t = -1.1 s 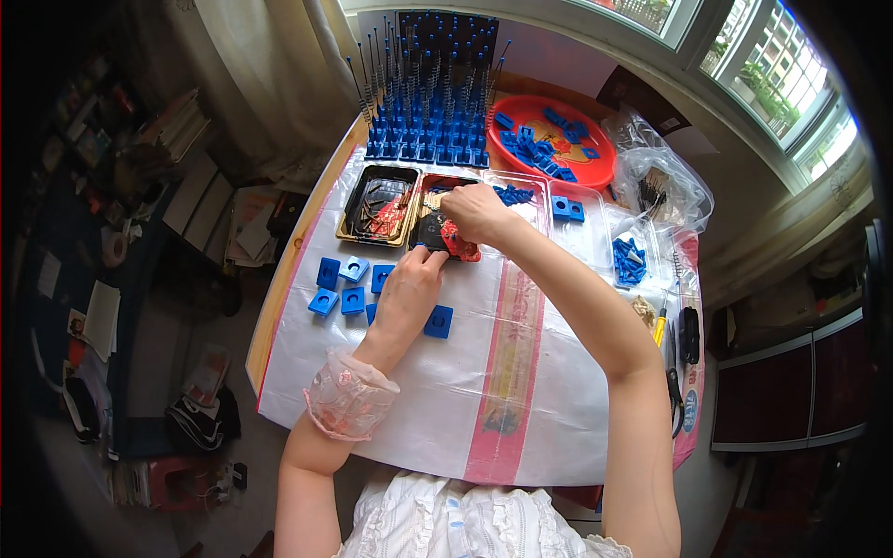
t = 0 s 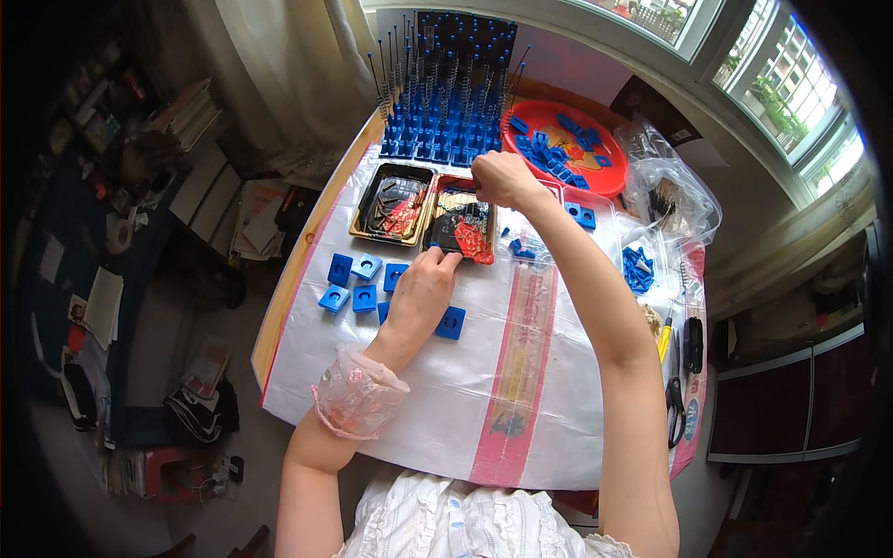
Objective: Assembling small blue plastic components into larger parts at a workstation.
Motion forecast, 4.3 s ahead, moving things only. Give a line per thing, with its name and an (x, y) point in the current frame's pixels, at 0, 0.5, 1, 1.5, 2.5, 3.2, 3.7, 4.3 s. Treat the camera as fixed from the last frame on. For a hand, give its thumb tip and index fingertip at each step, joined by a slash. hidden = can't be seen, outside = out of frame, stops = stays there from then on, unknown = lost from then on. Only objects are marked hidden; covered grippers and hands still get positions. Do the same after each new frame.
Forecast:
right hand: (484, 188)/(485, 183) (483, 194)/(479, 196) (485, 207)/(483, 207) (492, 186)/(488, 186) (488, 201)/(483, 195) (480, 199)/(475, 194) (482, 200)/(476, 193) (487, 205)/(479, 193)

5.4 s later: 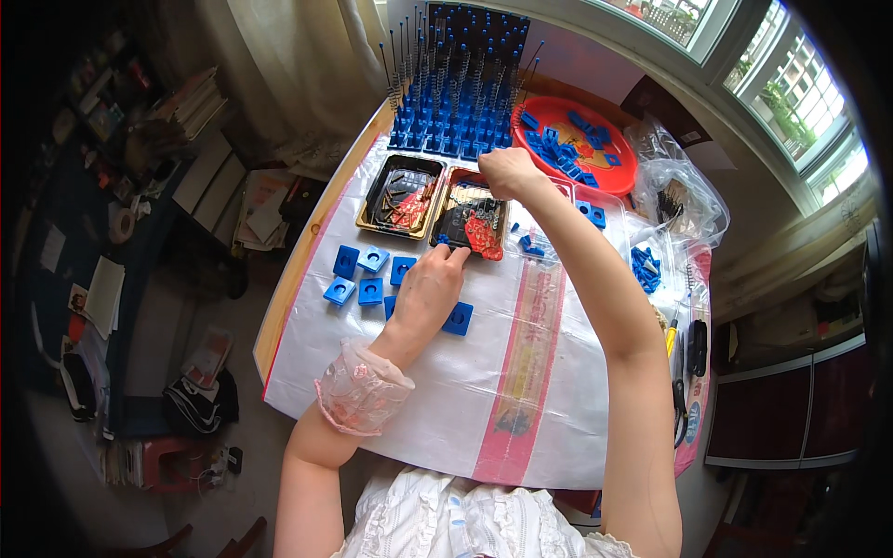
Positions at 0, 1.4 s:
right hand: (499, 180)/(493, 176) (474, 180)/(476, 176)

